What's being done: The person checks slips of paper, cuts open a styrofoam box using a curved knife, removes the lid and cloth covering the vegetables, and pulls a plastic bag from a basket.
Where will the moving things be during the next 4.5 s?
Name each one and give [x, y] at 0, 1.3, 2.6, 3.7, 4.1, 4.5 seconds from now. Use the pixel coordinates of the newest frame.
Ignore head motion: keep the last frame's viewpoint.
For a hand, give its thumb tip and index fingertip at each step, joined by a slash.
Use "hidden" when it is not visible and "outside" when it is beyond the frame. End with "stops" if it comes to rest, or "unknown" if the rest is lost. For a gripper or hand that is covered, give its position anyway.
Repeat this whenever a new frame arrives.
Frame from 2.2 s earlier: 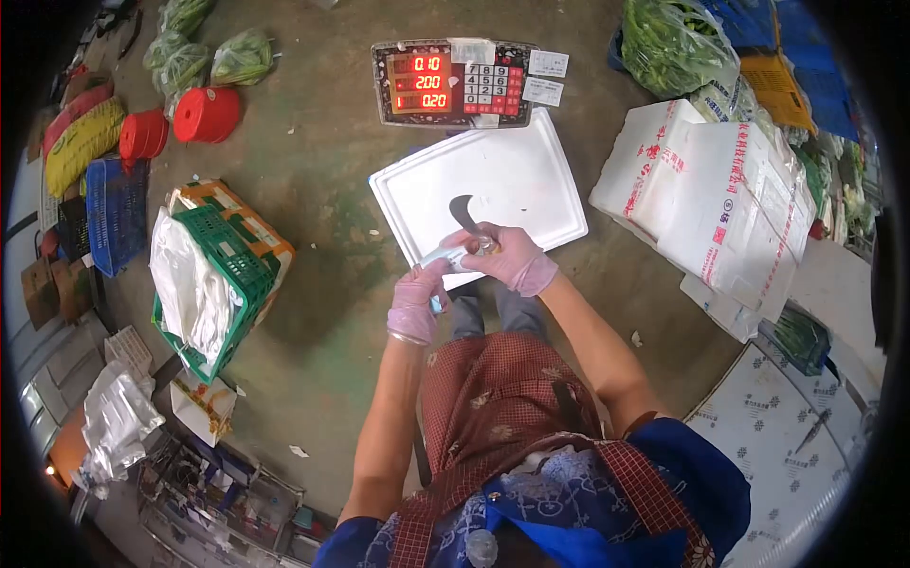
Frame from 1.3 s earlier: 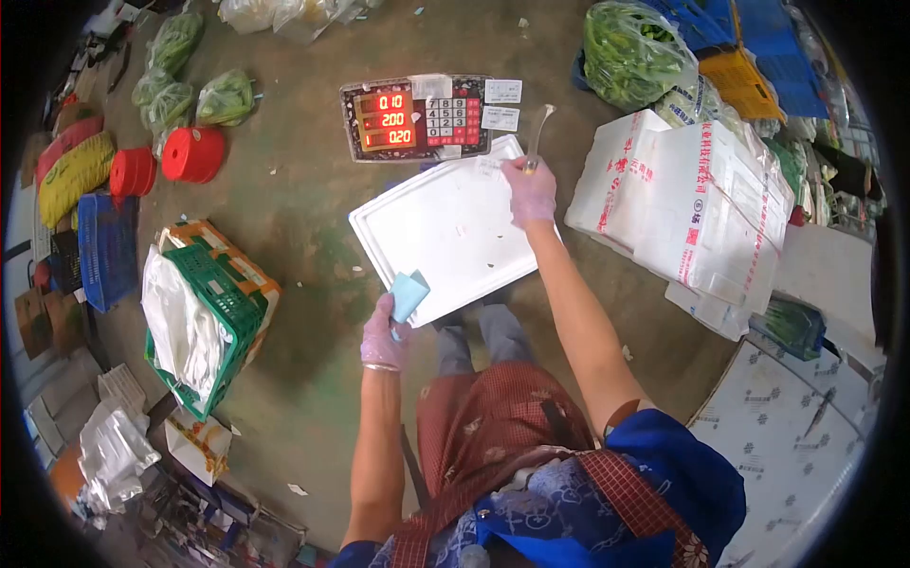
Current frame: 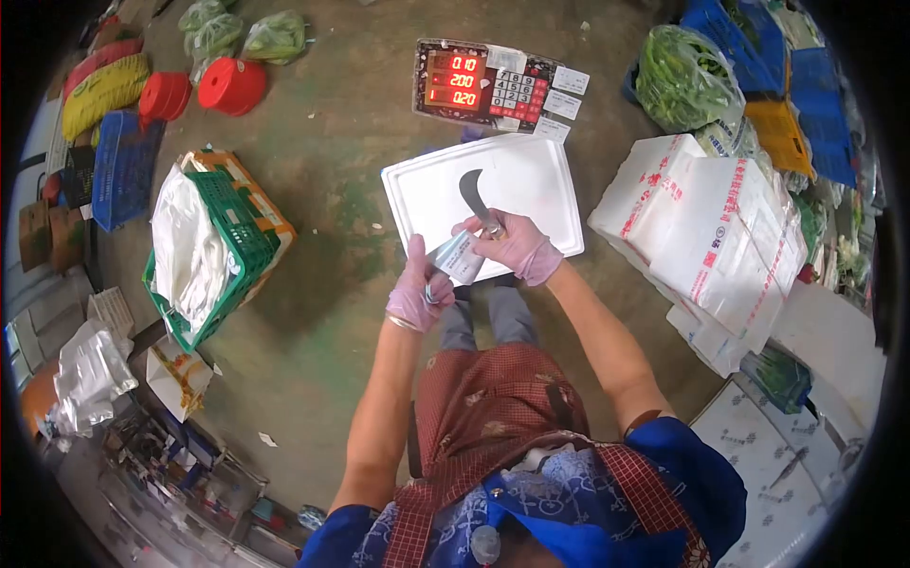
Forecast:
curved knife: [478, 203] [535, 36] [460, 207] [487, 26] [492, 21] [440, 216]
light blue label backing paper: [442, 260] [442, 240] [429, 244] [426, 256] [426, 255] [457, 276]
white printed paper slip: [461, 260] [539, 61] stops
white printed paper slip: hidden hidden [477, 263] [503, 52] stops
left hand: [427, 242]/[448, 259] [422, 236]/[428, 250] [428, 235]/[440, 246] [415, 257]/[420, 247] [421, 255]/[427, 243] [423, 245]/[442, 248]
right hand: [474, 247]/[466, 232] [538, 44]/[539, 35] [468, 248]/[457, 240] [491, 32]/[493, 23] [489, 20]/outside [459, 262]/[452, 227]

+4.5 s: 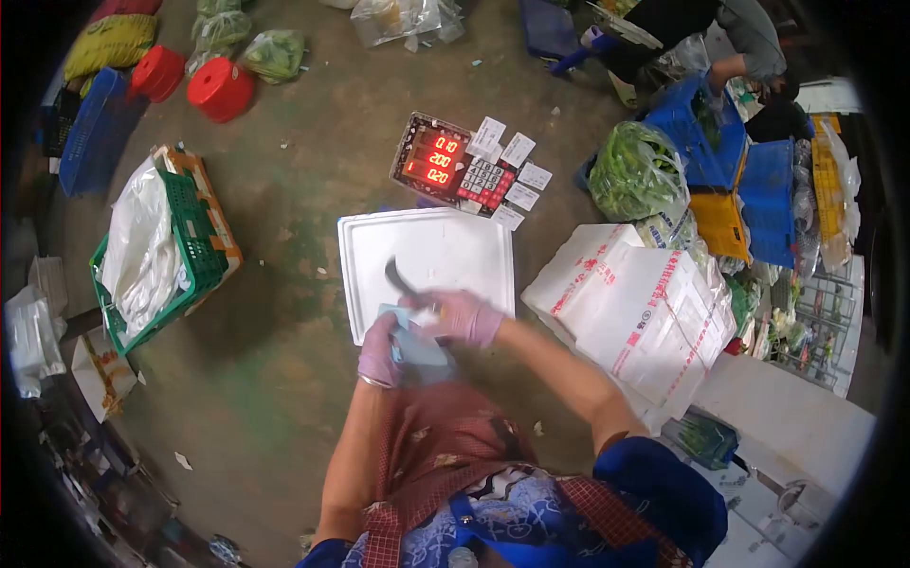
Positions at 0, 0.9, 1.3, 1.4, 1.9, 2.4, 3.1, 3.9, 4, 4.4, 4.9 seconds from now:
curved knife: [407, 288] [379, 395] [360, 437] [359, 434] [381, 468] [374, 433] [517, 403] [594, 380] [588, 382] [574, 381] [560, 384]
left hand: [385, 309]/[401, 314] [398, 370]/[411, 377] [390, 416]/[399, 414] [391, 424]/[403, 416] [389, 443]/[416, 458] [389, 445]/[408, 450] [423, 405]/[428, 415] [529, 412]/[539, 408] [532, 412]/[540, 407] [513, 400]/[524, 396] [484, 389]/[491, 374]
right hand: [419, 330]/[414, 299] [402, 413]/[405, 404] [383, 462]/[388, 448] [383, 459]/[386, 445] [382, 474]/[389, 459] [388, 460]/[397, 446] [502, 435]/[515, 429] [589, 399]/[593, 397] [585, 401]/[591, 398] [570, 401]/[575, 400] [556, 404]/[559, 403]

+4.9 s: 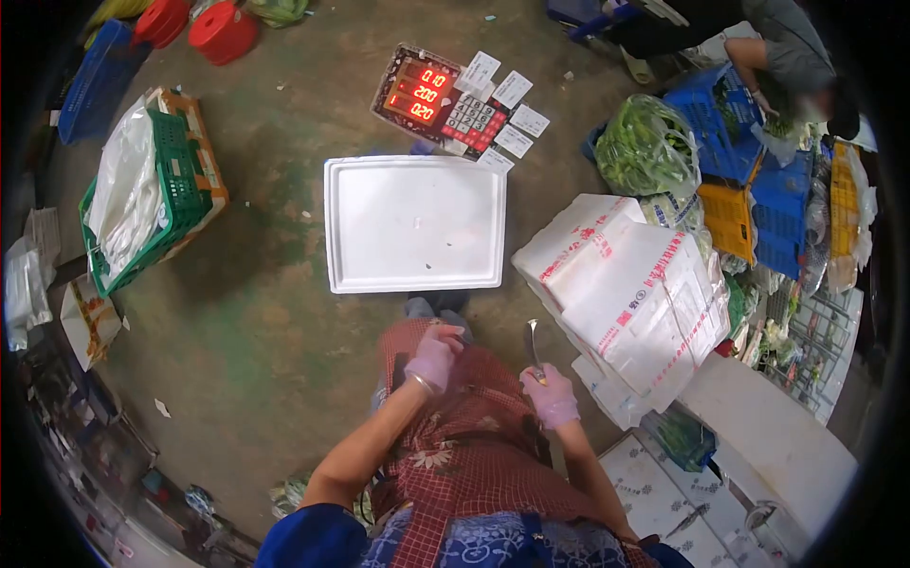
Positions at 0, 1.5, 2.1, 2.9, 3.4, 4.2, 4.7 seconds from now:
curved knife: [535, 354] [540, 352] [539, 354] [523, 350] [485, 381] [529, 384] [635, 383]
left hand: [449, 348]/[459, 332] [271, 272]/[274, 263] [399, 334]/[413, 334] [437, 284]/[447, 283] [514, 300]/[523, 299] [509, 313]/[527, 319] [592, 330]/[597, 333]
right hand: [526, 376]/[531, 376] [536, 375]/[542, 376] [534, 376]/[539, 376] [508, 379]/[520, 371] [487, 393]/[496, 383] [531, 413]/[530, 400] [627, 395]/[624, 393]

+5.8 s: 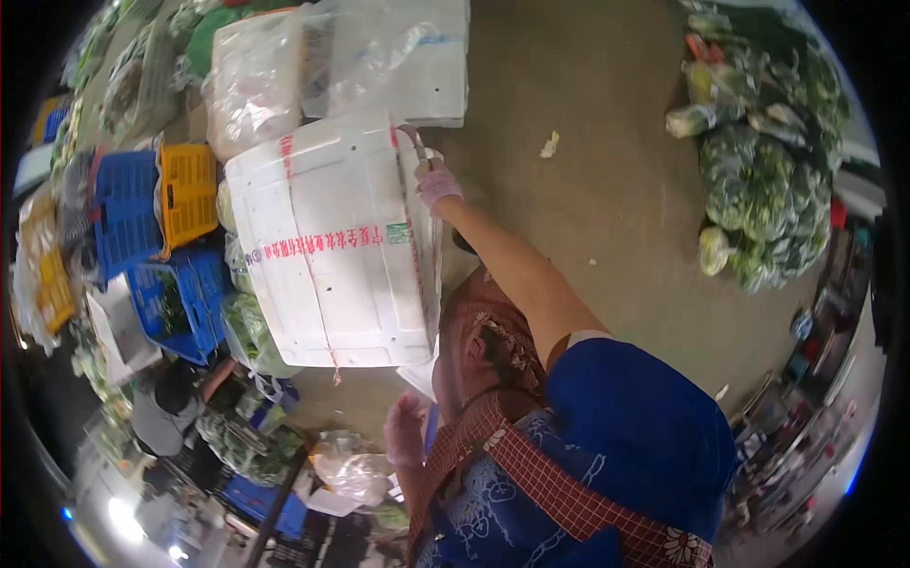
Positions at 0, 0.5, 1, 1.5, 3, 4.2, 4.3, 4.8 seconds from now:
curved knife: [419, 149] [416, 138] [418, 142] [421, 153] [440, 396] [319, 354] [321, 360] [344, 366]
left hand: [401, 407]/[409, 397] [409, 403]/[415, 395] [408, 408]/[417, 401] [419, 401]/[424, 396] [468, 467]/[468, 459] [517, 436]/[520, 427] [517, 439]/[520, 430] [532, 435]/[534, 427]
right hand: [427, 189]/[419, 177] [417, 174]/[413, 164] [415, 160]/[415, 161] [418, 171]/[418, 173] [455, 407]/[459, 400] [343, 358]/[339, 350] [338, 364]/[337, 354] [362, 368]/[360, 360]

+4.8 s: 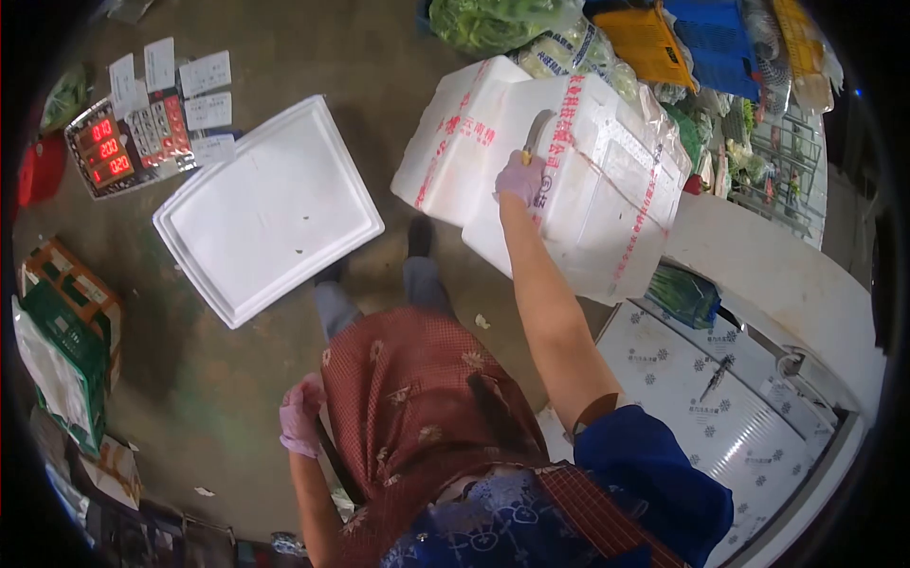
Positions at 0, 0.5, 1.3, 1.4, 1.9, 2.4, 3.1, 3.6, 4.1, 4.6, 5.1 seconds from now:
curved knife: [533, 136] [529, 168] [455, 234] [483, 238] [519, 213] [504, 260] [514, 339] [600, 282] [557, 178] [541, 170] [555, 119]
styrofoam box with red-lettered tape: [590, 187] [590, 187] [590, 187] [590, 187] [590, 187] [590, 187] [590, 187] [585, 188] [572, 200] [581, 198] [580, 198]
left hand: [301, 391]/[308, 385] [286, 393]/[293, 387] [279, 391]/[288, 388] [279, 387]/[289, 384] [302, 376]/[311, 376] [304, 376]/[313, 375] [319, 355]/[325, 354] [562, 272]/[521, 245] [555, 262]/[528, 253] [549, 254]/[529, 251] [550, 256]/[523, 244]
right hand: [513, 157]/[526, 163] [503, 196]/[515, 194] [462, 259]/[465, 262] [465, 262]/[468, 265] [499, 232]/[500, 236] [481, 276]/[486, 280] [503, 364]/[504, 368] [598, 315]/[597, 307] [589, 178]/[585, 169] [555, 146]/[551, 143] [569, 106]/[562, 97]

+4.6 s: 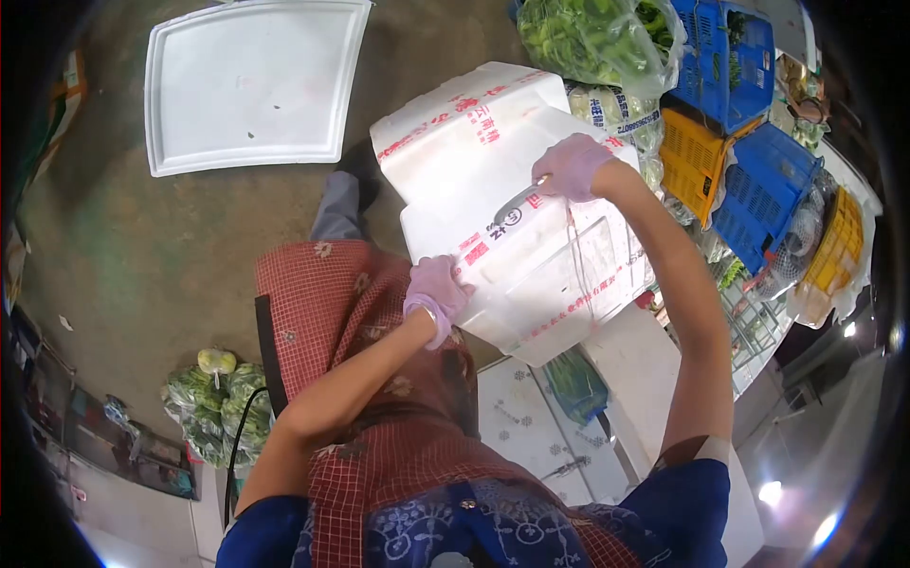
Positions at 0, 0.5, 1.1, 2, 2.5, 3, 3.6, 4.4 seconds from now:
curved knife: [519, 200] [567, 163] [621, 133] [652, 328] [552, 364] [553, 361] [558, 372] [624, 325]
styrofoam box with red-lettered tape: [537, 248] [537, 247] [538, 236] [536, 260] [544, 250] [549, 246] [552, 254] [571, 296]
left hand: [471, 286]/[454, 270] [471, 288]/[452, 260] [476, 292]/[458, 264] [473, 296]/[463, 284] [490, 326]/[487, 313] [469, 314]/[459, 307] [503, 343]/[507, 343] [513, 361]/[519, 347]
right hand: [550, 187]/[547, 182] [591, 160]/[590, 148] [647, 134]/[639, 124] [639, 336]/[634, 332] [547, 366]/[539, 364] [549, 359]/[540, 372] [555, 376]/[549, 372] [616, 333]/[612, 325]

